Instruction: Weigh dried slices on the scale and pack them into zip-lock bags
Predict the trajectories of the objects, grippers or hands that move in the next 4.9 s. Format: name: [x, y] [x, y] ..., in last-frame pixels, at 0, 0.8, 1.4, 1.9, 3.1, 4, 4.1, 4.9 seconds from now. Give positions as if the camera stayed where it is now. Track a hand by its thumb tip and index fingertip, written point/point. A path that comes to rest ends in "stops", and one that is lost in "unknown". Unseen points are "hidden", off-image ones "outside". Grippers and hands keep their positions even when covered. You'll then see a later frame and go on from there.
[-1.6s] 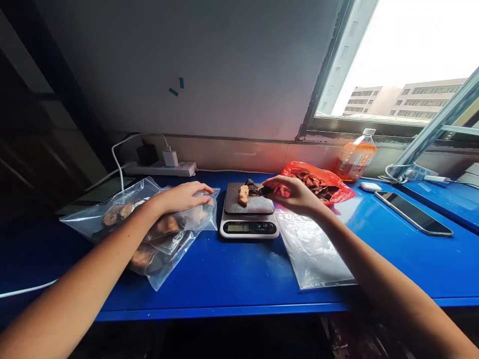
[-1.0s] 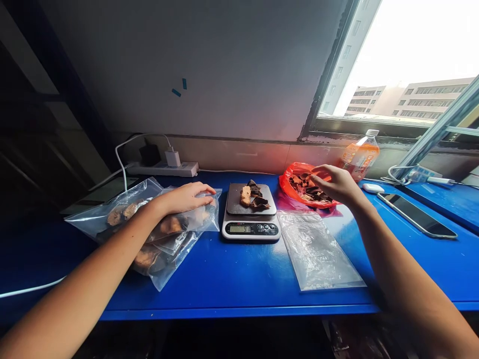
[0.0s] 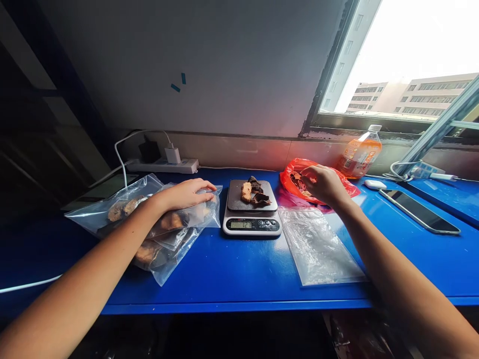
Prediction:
long dark dried slice: [261, 200] [261, 200] [261, 200] [261, 200] [266, 198] [327, 173] [323, 179] hidden
small dark dried slice: hidden [308, 163] [320, 170] [305, 169] [256, 199] stops
right hand: [301, 179]/[298, 180] [314, 166]/[311, 167] [328, 173]/[323, 171] [312, 173]/[308, 169] [268, 198]/[264, 193] [327, 174]/[325, 170] [330, 173]/[329, 170] [289, 211]/[292, 211]

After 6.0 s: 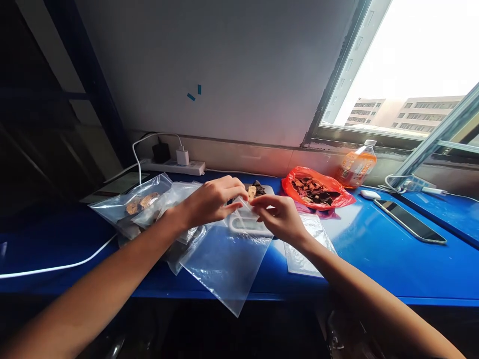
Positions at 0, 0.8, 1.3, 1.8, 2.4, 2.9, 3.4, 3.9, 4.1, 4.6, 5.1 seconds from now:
clear zip-lock bag: [231, 254] [238, 281] [223, 274] [253, 208] [205, 204] [210, 215] [197, 263] [221, 165] [228, 184] [215, 191] [218, 194]
small dark dried slice: [261, 202] [261, 202] [261, 202] [261, 201] [260, 201] [244, 195] [230, 241] hidden hidden hidden hidden
left hand: [241, 205]/[247, 203] [250, 224]/[249, 226] [251, 222]/[250, 223] [256, 246]/[275, 186] [218, 221]/[231, 177] [240, 229]/[246, 168] [227, 234]/[252, 200] [237, 174]/[226, 127] [240, 204]/[243, 153] [229, 205]/[228, 165] [230, 208]/[231, 171]
right hand: [255, 210]/[250, 211] [262, 223]/[252, 224] [267, 266]/[246, 217] [254, 235]/[253, 175] [266, 205]/[260, 195] [259, 191]/[247, 196] [242, 212]/[237, 221] [243, 155]/[236, 153] [238, 164]/[229, 159] [246, 194]/[247, 184] [256, 179]/[258, 183]

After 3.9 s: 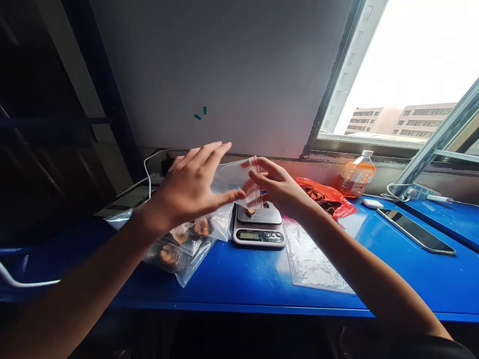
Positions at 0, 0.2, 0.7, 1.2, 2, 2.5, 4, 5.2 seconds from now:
clear zip-lock bag: [228, 184] [232, 198] [221, 204] [224, 206] [225, 211] [224, 206] [227, 197] [252, 223]
bunch of pale and dark dried slices: [251, 208] [253, 205] [254, 200] [263, 194] [239, 208] [228, 214] [227, 218] [254, 246]
left hand: [241, 187]/[231, 146] [244, 215]/[246, 168] [234, 216]/[232, 178] [235, 219]/[235, 183] [240, 223]/[238, 187] [216, 189]/[231, 185] unknown
right hand: [247, 171]/[240, 168] [242, 179]/[233, 173] [250, 205]/[250, 194] [258, 191]/[261, 194] [245, 199]/[246, 191] [252, 193]/[250, 179] [238, 205]/[254, 211] [259, 186]/[262, 191]

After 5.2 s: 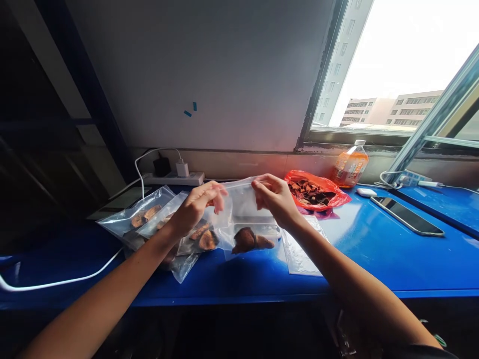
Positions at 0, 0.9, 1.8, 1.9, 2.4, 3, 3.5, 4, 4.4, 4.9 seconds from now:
clear zip-lock bag: [245, 217] [263, 246] [201, 207] [200, 204] [213, 220] [201, 220] stops
bunch of pale and dark dried slices: [249, 239] [268, 261] [207, 231] [202, 217] hidden hidden hidden hidden hidden hidden
left hand: [221, 190]/[227, 198] [233, 213]/[228, 221] [165, 172]/[167, 184] [171, 168]/[174, 176] [233, 210]/[229, 195] [234, 201]/[232, 190] [230, 208]/[230, 194] [230, 208]/[232, 200] stops
right hand: [251, 181]/[255, 186] [243, 212]/[232, 205] [311, 168]/[311, 165] [319, 166]/[317, 166] [317, 184]/[318, 187] [317, 197]/[310, 194] [320, 189]/[312, 186] [316, 194]/[308, 192] [319, 188]/[311, 180] [313, 195]/[304, 188]

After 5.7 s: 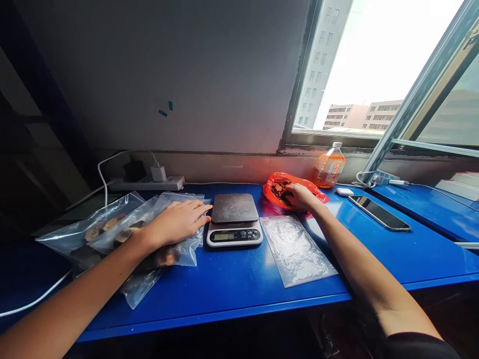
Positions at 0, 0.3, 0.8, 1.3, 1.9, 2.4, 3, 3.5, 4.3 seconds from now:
curled dried slice: hidden [290, 187] [243, 205] [238, 205] [241, 204] stops
right hand: [289, 197]/[283, 196] [292, 191]/[286, 185] [249, 206]/[241, 205] [243, 198]/[234, 192] [301, 198]/[297, 199] [300, 195]/[298, 195] [252, 205]/[247, 209] [249, 208]/[245, 210] [248, 203]/[246, 200]

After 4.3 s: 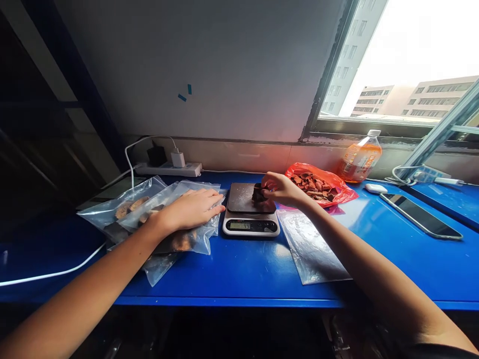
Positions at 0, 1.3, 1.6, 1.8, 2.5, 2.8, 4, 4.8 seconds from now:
curled dried slice: [259, 193] [285, 182] [259, 188] [255, 192] stops
brown dried slice: [260, 200] [281, 186] [256, 192] [251, 196] [248, 200] stops
right hand: [264, 192]/[262, 189] [287, 184]/[282, 179] [263, 188]/[258, 183] [259, 188]/[256, 185] [303, 171]/[298, 171] [314, 189]/[313, 190] [324, 185]/[319, 186] [326, 184]/[324, 182]

